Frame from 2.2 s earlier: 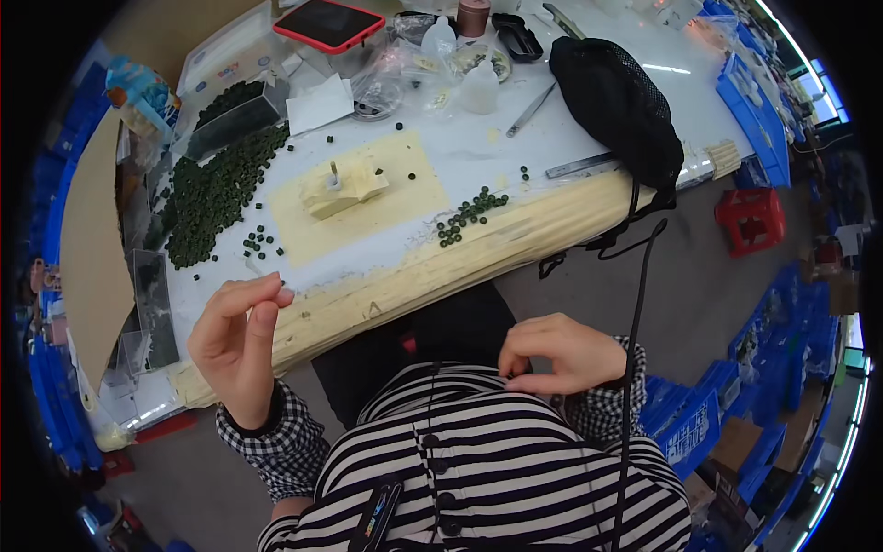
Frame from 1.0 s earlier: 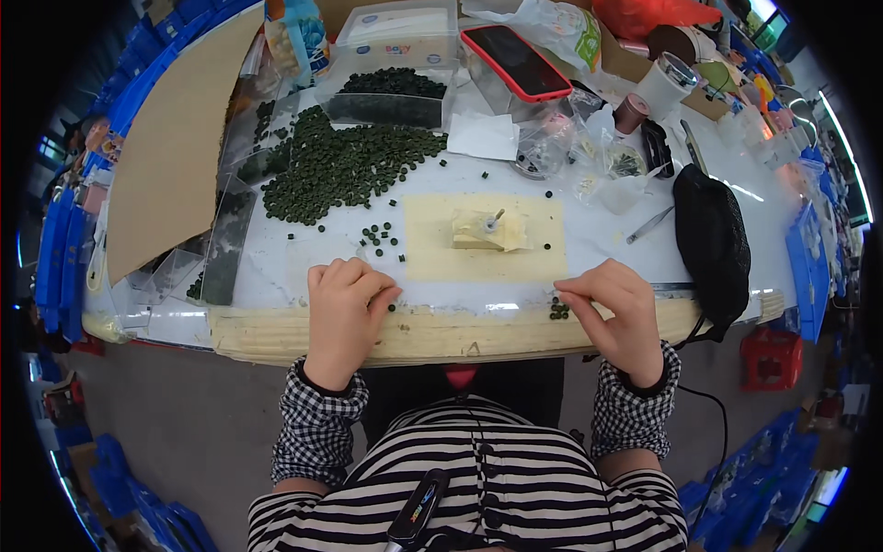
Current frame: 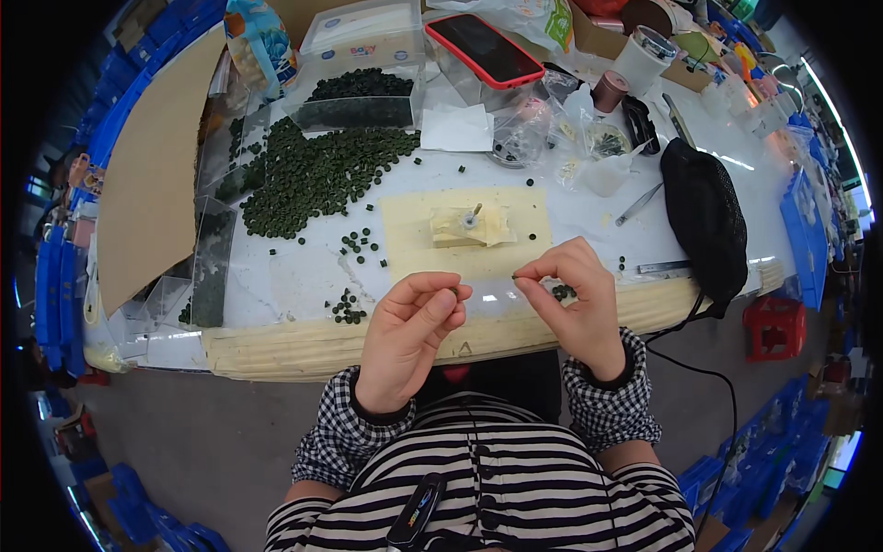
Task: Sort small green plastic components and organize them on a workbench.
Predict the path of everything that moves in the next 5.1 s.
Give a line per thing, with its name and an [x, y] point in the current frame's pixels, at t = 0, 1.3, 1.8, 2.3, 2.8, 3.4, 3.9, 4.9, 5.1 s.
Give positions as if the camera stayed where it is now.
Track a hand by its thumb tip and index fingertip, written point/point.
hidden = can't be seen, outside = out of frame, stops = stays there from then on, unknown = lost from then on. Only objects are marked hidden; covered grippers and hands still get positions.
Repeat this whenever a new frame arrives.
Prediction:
thin needle applicator: [476, 211] [476, 211] [476, 211] [498, 218] [477, 259] [492, 211] [470, 210] stops
small green plastic component: [457, 288] [440, 275] [439, 268] [441, 274] [454, 289] [440, 286] [420, 284] [452, 290] [453, 289]
small green plastic component: [515, 277] [491, 271] [495, 289] [495, 289] [495, 289] [495, 289] [495, 289] [457, 289] [456, 289]
left hand: [441, 294]/[453, 269] [429, 283]/[440, 265] [426, 272]/[436, 256] [420, 276]/[441, 263] [434, 288]/[454, 278] [424, 287]/[439, 276] [407, 287]/[416, 269] [445, 306]/[443, 285] [445, 304]/[442, 283]
right hand: [524, 283]/[528, 276] [503, 281]/[505, 273] [510, 242]/[509, 231] [512, 219]/[520, 214] [496, 239]/[482, 240] [507, 201]/[516, 201] [518, 238]/[523, 227] [465, 298]/[464, 286] [468, 297]/[467, 286]

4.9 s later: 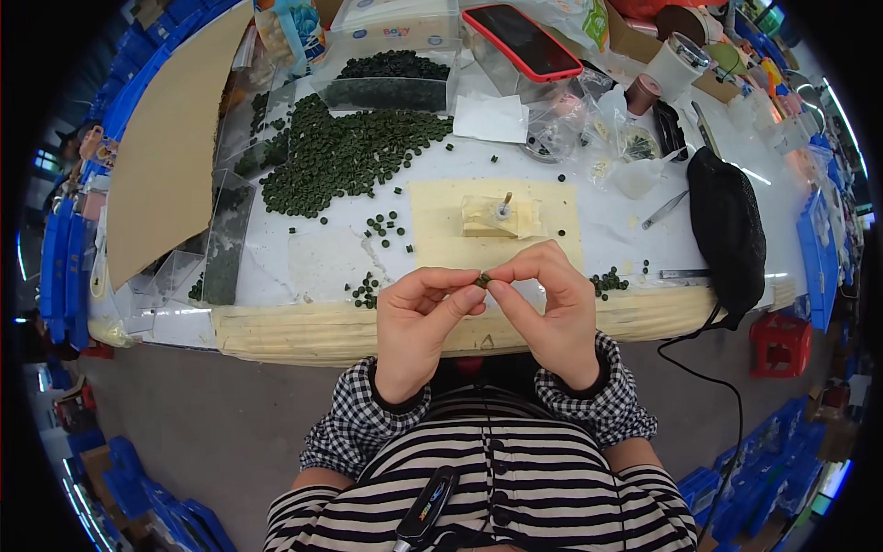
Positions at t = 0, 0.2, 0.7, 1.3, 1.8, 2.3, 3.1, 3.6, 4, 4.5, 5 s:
small green plastic component: [481, 280] [482, 279] [483, 279] [483, 287] [481, 280] [483, 281] [482, 283] [480, 285] [475, 286] [471, 291] [467, 293]
small green plastic component: [487, 280] [486, 279] [487, 278] [486, 286] [484, 280] [486, 281] [484, 283] [483, 285] [478, 286] [474, 290] [470, 293]
left hand: [473, 296]/[472, 274] [473, 294]/[472, 273] [473, 293]/[473, 275] [476, 303]/[475, 280] [472, 297]/[476, 276] [470, 294]/[475, 272] [469, 295]/[474, 277] [468, 297]/[474, 277] [461, 299]/[464, 280] [459, 303]/[463, 282] [456, 304]/[462, 285]
right hand: [494, 289]/[494, 278] [497, 289]/[498, 277] [494, 291]/[497, 280] [498, 295]/[496, 282] [497, 303]/[487, 282] [500, 300]/[491, 278] [495, 307]/[487, 280] [492, 313]/[481, 286] [490, 312]/[478, 287] [484, 316]/[471, 291] [481, 318]/[467, 297]

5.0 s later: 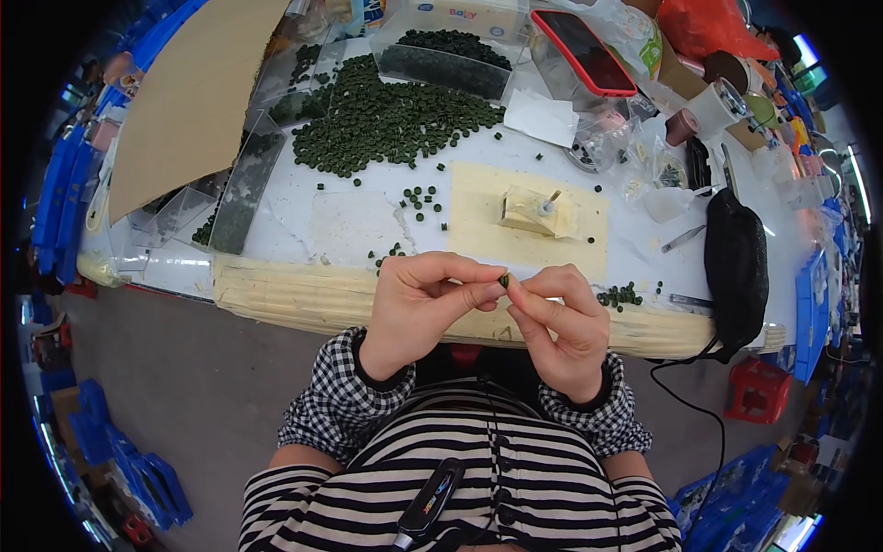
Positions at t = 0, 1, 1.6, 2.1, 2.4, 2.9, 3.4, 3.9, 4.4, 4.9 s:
long clear plastic box: [235, 190] [235, 190] [229, 217] [205, 234] [205, 234] [205, 234] [205, 234] [213, 277] [251, 249] [283, 205]
batch of green plastic components: [218, 221] [218, 221] [216, 245] [200, 257] [200, 257] [200, 257] [200, 257] [213, 296] [250, 256] [300, 221]
left hand: [489, 290]/[499, 271] [268, 218]/[233, 202] [236, 253]/[170, 249] [217, 277]/[159, 288] [331, 230]/[308, 190] [361, 150]/[344, 133] [232, 237]/[153, 243] [236, 333]/[162, 299] [266, 309]/[175, 249] [246, 268]/[186, 181]
right hand: [510, 308]/[506, 284] [536, 264]/[528, 244] [491, 274]/[482, 258] [463, 237]/[467, 220] [430, 212]/[432, 201] [393, 196]/[386, 186] [363, 168]/[360, 158] [270, 163]/[291, 157] [299, 153]/[313, 118] [325, 144]/[331, 138]

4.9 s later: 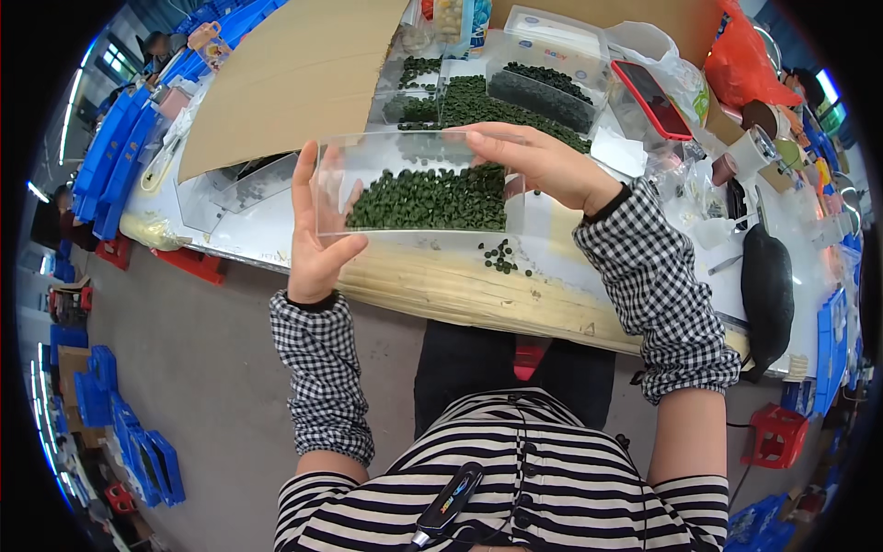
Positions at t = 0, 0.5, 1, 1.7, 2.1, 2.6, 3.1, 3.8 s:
long clear plastic box: [418, 182] [470, 175] [464, 177] [498, 188] [496, 196] [499, 213] [497, 217] [483, 229]
batch of green plastic components: [430, 200] [467, 179] [473, 182] [499, 201] [497, 219] [495, 223] [493, 224] [485, 234]
left hand: [368, 233]/[311, 140] [419, 208]/[341, 184] [521, 266]/[409, 189] [499, 274]/[395, 182] [516, 284]/[407, 193] [494, 274]/[373, 187] [473, 276]/[386, 160] [378, 244]/[410, 170]
right hand: [470, 138]/[455, 139] [514, 181]/[501, 140] [511, 209]/[501, 157] [537, 237]/[537, 177] [535, 247]/[534, 184] [536, 262]/[530, 206] [538, 271]/[532, 218] [529, 293]/[511, 259]

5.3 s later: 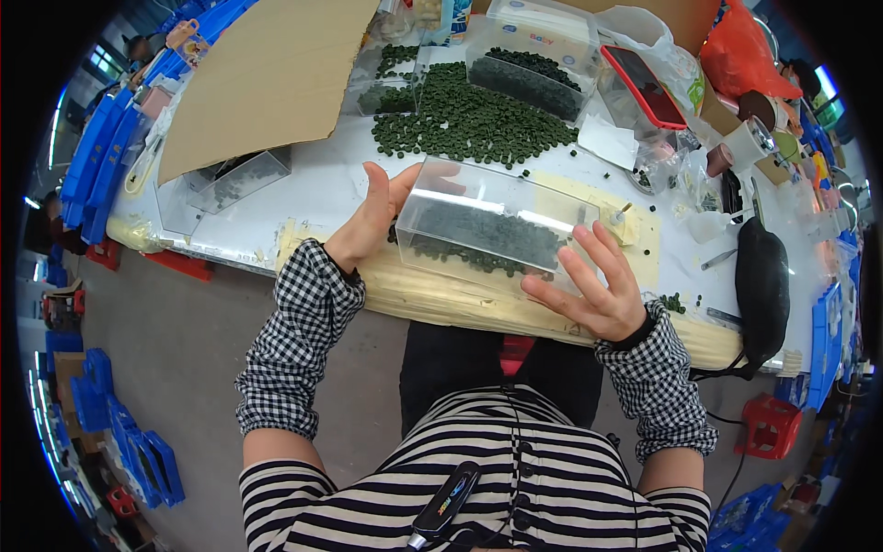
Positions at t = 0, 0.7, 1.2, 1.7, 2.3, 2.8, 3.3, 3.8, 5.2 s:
long clear plastic box: [494, 228] [541, 116] [372, 206] [300, 210] [306, 204] [304, 196] [321, 188] stops
wide clear plastic box: [390, 79] [390, 79] [390, 79] [390, 79] [383, 75] [527, 23] [664, 359] [711, 331] [705, 301]
batch of green plastic components: [389, 92] [389, 92] [389, 92] [389, 92] [381, 88] [528, 38] [648, 370] [684, 336] [685, 301]
left hand: [367, 156]/[454, 173] [370, 149]/[445, 168] [281, 243]/[280, 194] [259, 259]/[239, 250] [264, 257]/[249, 244] [257, 251]/[233, 247] [588, 291]/[580, 252] [663, 322]/[640, 269] [674, 370]/[666, 248]
right hand: [549, 278]/[522, 279] [591, 246]/[632, 168] [426, 127]/[416, 168] [493, 86]/[502, 76] [395, 86]/[404, 81] [636, 36]/[615, 37] [747, 397]/[745, 385] [745, 353]/[747, 288] [765, 278]/[735, 253]

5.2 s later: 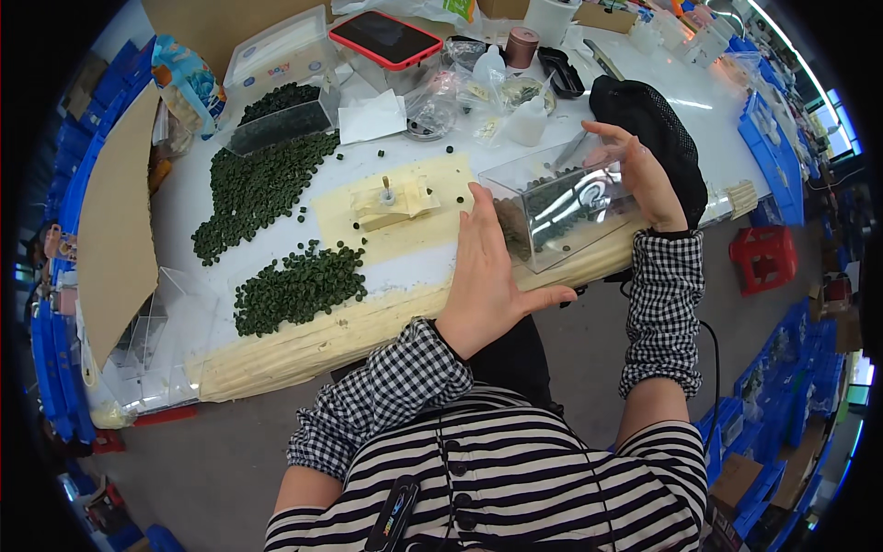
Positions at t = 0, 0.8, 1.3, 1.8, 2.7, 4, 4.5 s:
wide clear plastic box: [566, 204] [556, 165] [575, 118] [580, 105] [638, 109] [711, 158] [728, 210]
batch of green plastic components: [545, 218] [547, 212] [547, 212] [565, 202] [546, 207] stops
left hand: [569, 299]/[472, 184] [535, 242]/[469, 172] [558, 257]/[513, 162] [591, 257]/[569, 168] [540, 197]/[501, 213] [528, 333]/[514, 350] [491, 296]/[483, 279]
right hand: [632, 134]/[588, 128] [631, 103]/[588, 123] [655, 102]/[590, 111] [662, 103]/[597, 107] [753, 161]/[724, 111] [691, 160]/[703, 148] [711, 226]/[726, 221]

